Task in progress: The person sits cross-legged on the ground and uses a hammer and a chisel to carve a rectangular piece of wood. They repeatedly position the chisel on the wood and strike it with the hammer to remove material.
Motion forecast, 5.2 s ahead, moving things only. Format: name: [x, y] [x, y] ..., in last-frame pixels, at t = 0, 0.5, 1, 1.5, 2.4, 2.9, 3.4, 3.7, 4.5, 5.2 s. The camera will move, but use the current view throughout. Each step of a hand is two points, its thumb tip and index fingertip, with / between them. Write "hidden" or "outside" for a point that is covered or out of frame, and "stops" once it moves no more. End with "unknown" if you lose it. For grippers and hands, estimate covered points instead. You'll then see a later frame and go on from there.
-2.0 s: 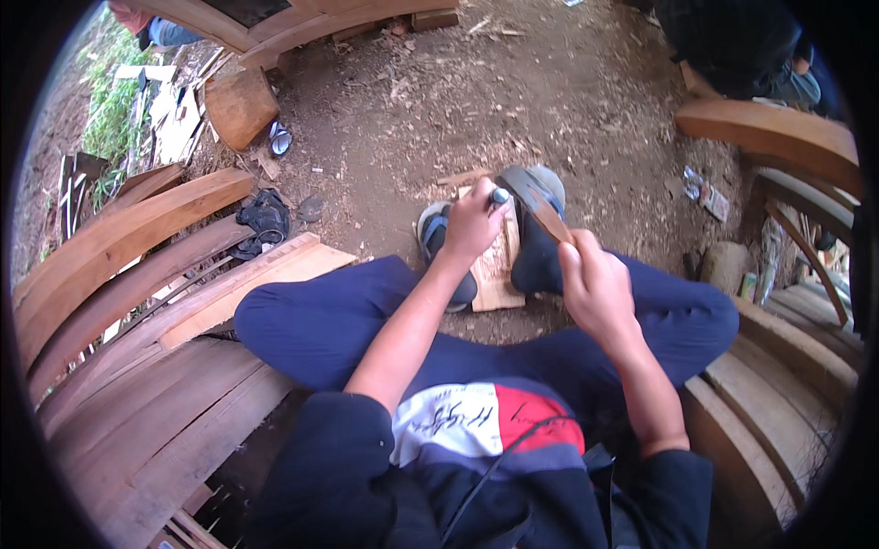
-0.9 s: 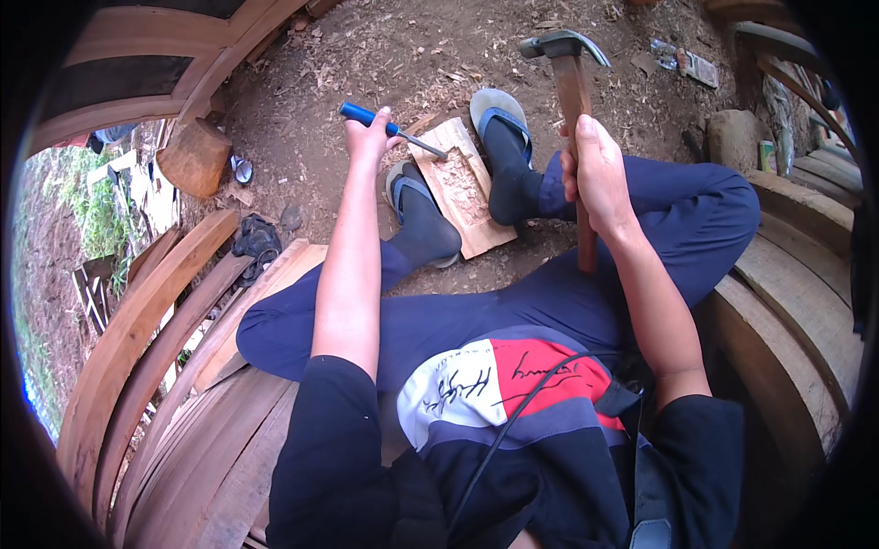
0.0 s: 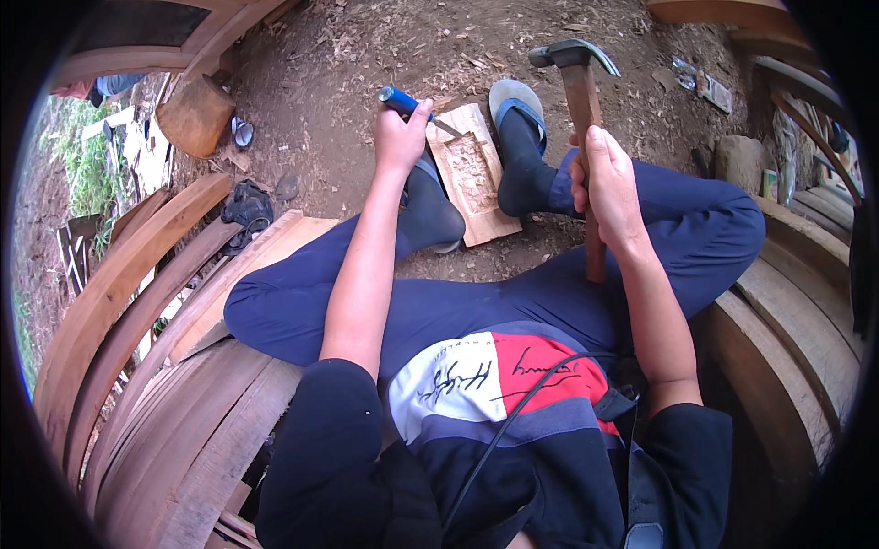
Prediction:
claw hammer with wooden handle: [584, 110] [577, 110] [519, 40] [487, 107] [520, 88] [623, 77] [579, 96] [574, 101] [490, 150] [552, 120]
blue-handled chisel: [418, 111] [417, 110] [444, 106] [444, 114] [454, 111] [400, 115] [413, 111] [427, 116] [442, 126] [456, 136]
left hand: [425, 102]/[411, 106] [429, 102]/[414, 107] [468, 109]/[441, 102] [465, 112]/[438, 104] [474, 122]/[449, 108] [383, 96]/[382, 104] [419, 105]/[407, 107] [446, 115]/[426, 110] [466, 137]/[454, 117] [479, 134]/[455, 122]
right hand: [594, 128]/[568, 143] [588, 128]/[564, 145] [538, 116]/[534, 99] [505, 128]/[524, 124] [514, 114]/[535, 109] [634, 96]/[629, 119] [597, 114]/[602, 132] [591, 122]/[599, 137] [515, 179]/[528, 163] [563, 152]/[564, 156]

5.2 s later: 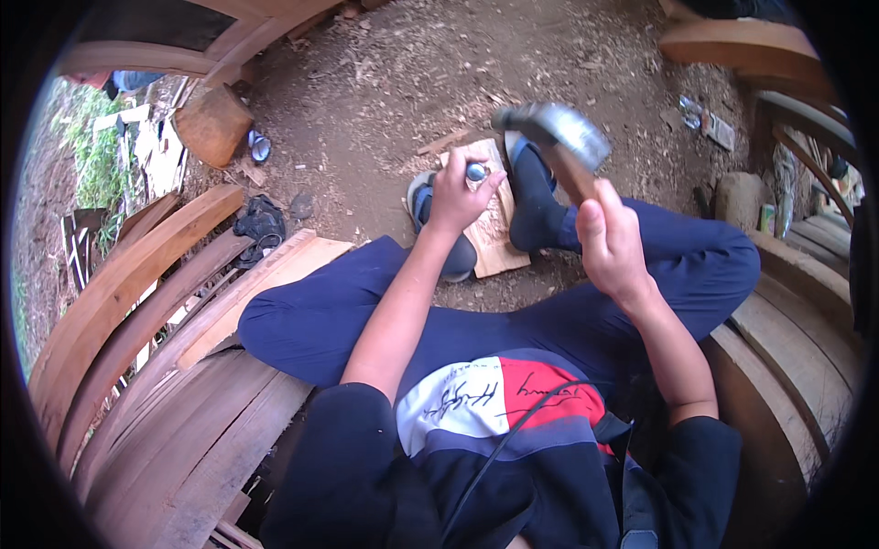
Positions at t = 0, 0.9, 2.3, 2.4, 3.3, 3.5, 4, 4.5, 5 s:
claw hammer with wooden handle: [570, 172] [588, 160] [562, 164] [550, 165] [524, 144] [553, 168] [569, 179] [613, 167] [593, 170]
blue-handled chisel: [475, 176] [442, 145] [462, 148] [465, 145] [477, 150] [479, 149] [476, 156] [420, 147] [444, 144]
left hand: [497, 175]/[475, 162] [456, 144]/[439, 136] [485, 158]/[472, 147] [486, 157]/[472, 145] [495, 162]/[482, 140] [493, 161]/[480, 141] [493, 161]/[478, 150] [422, 131]/[417, 135] [459, 142]/[454, 140]
right hand: [579, 204]/[578, 205] [600, 183]/[580, 202] [574, 192]/[569, 207] [567, 193]/[568, 201] [546, 178]/[560, 174] [542, 205]/[544, 178] [572, 199]/[577, 197] [620, 181]/[595, 198] [601, 188]/[577, 204]

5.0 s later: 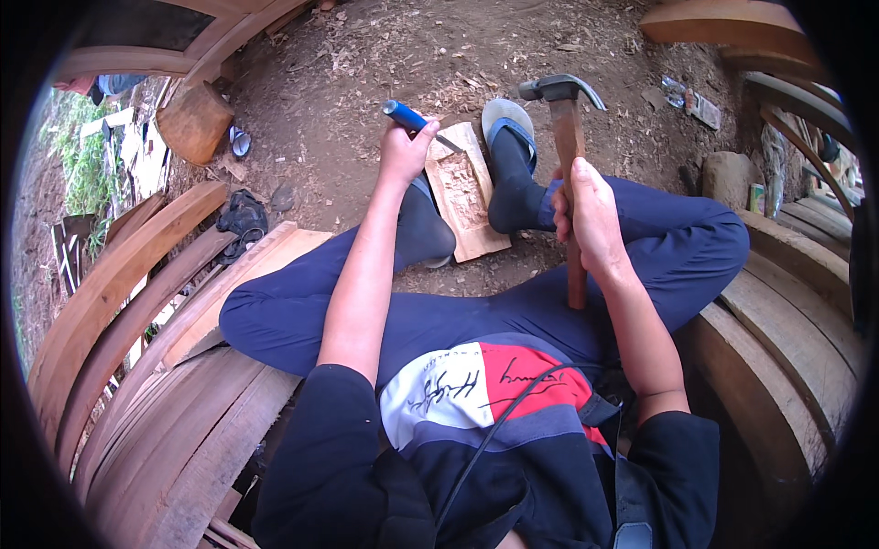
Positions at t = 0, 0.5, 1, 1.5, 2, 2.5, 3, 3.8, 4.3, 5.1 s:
claw hammer with wooden handle: [569, 141] [566, 141] [565, 141] [564, 142] [562, 143] [561, 144] [558, 184] [580, 145] [571, 141] [566, 144]
blue-handled chisel: [419, 125] [426, 138] [429, 142] [428, 142] [432, 142] [435, 145] [472, 146] [400, 150] [403, 101] [433, 123]
left hand: [434, 122]/[430, 121] [446, 129]/[431, 137] [451, 133]/[439, 139] [452, 135]/[441, 139] [458, 136]/[440, 139] [463, 140]/[432, 144] [489, 147]/[465, 138] [395, 134]/[393, 138] [419, 103]/[417, 97] [447, 130]/[433, 116]

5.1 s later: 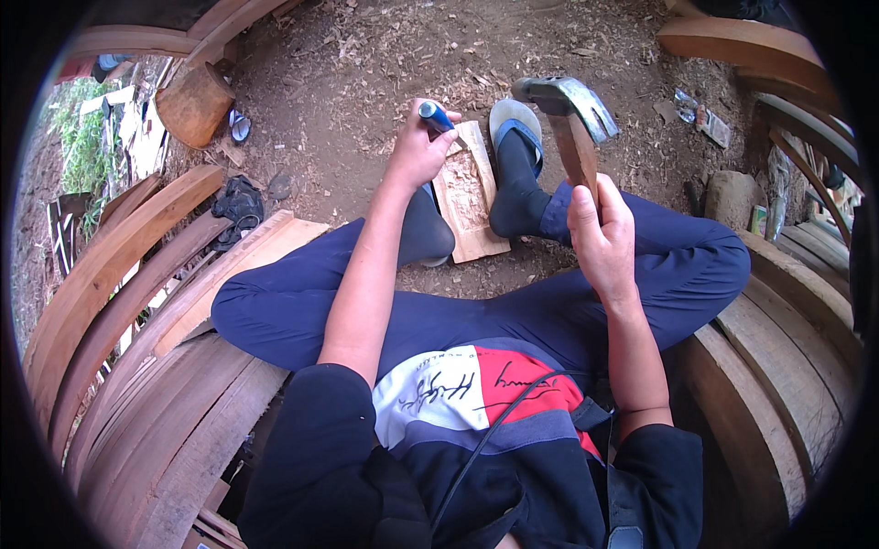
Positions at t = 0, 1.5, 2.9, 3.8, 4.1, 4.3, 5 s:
claw hammer with wooden handle: [578, 156] [558, 166] hidden [556, 162] [571, 141] [524, 155] [613, 124]
blue-handled chisel: [439, 121] [447, 121] [452, 125] [461, 129] [458, 127] [461, 132] [465, 120]
left hand: [454, 129]/[440, 114] [462, 135]/[453, 115] [463, 139]/[456, 120] [471, 142]/[458, 123] stops
right hand: [574, 188]/[568, 184] [557, 192]/[557, 182] unknown

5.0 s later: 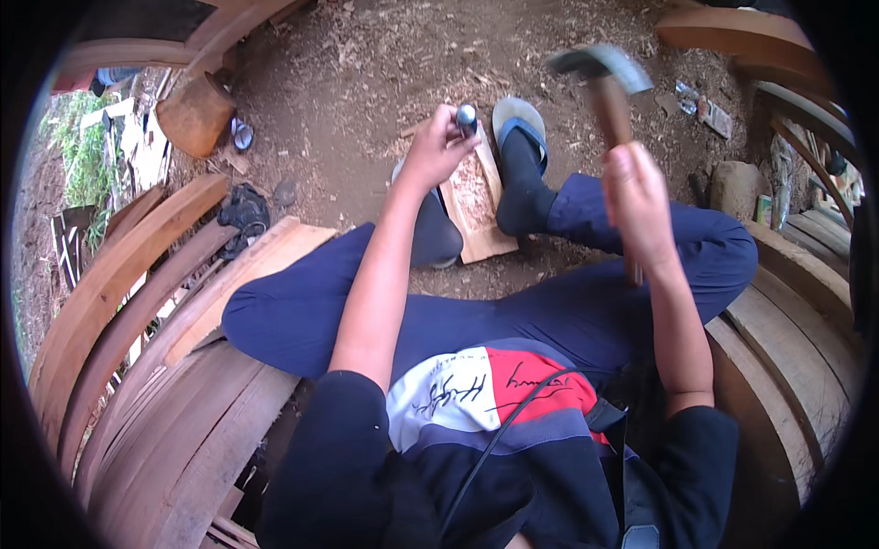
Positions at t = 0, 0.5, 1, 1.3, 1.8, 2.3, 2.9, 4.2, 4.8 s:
claw hammer with wooden handle: [614, 121] [646, 130] [622, 134] [627, 133] [624, 133] [621, 134] [595, 138] [615, 78] [613, 140]
blue-handled chisel: [467, 122] [412, 115] [416, 143] [421, 141] [429, 144] [431, 143] [463, 140] [456, 119] [409, 136]
left hand: [477, 138]/[462, 120] [428, 101]/[417, 106] [426, 130]/[417, 130] [432, 137]/[421, 136] [445, 144]/[433, 145] [448, 142]/[437, 144] [481, 150]/[458, 145] [455, 142]/[440, 122] [417, 130]/[407, 135]
right hand: [609, 153]/[604, 165] [653, 140]/[627, 156] [628, 145]/[604, 166] [632, 145]/[609, 163] unknown

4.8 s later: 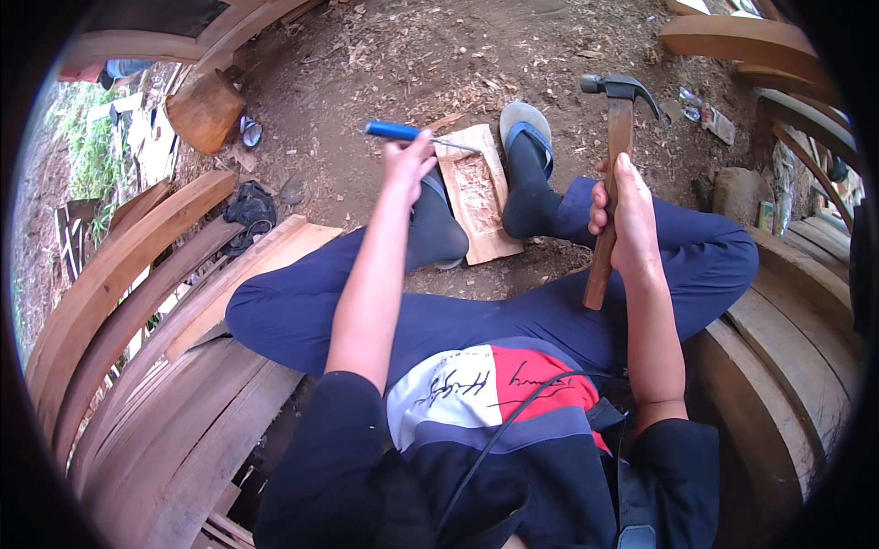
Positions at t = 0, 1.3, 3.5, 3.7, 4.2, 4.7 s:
claw hammer with wooden handle: [619, 143] [604, 156] hidden [591, 156] [538, 155] [542, 164]
blue-handled chisel: [419, 136] [453, 131] [462, 132] [463, 129] [479, 138] hidden
left hand: [427, 130]/[417, 134] [478, 137]/[465, 129] [487, 141]/[475, 135] [487, 140]/[477, 134] [498, 147]/[486, 135] [486, 149]/[482, 135]
right hand: [621, 158]/[599, 172] [607, 169]/[586, 182] unknown

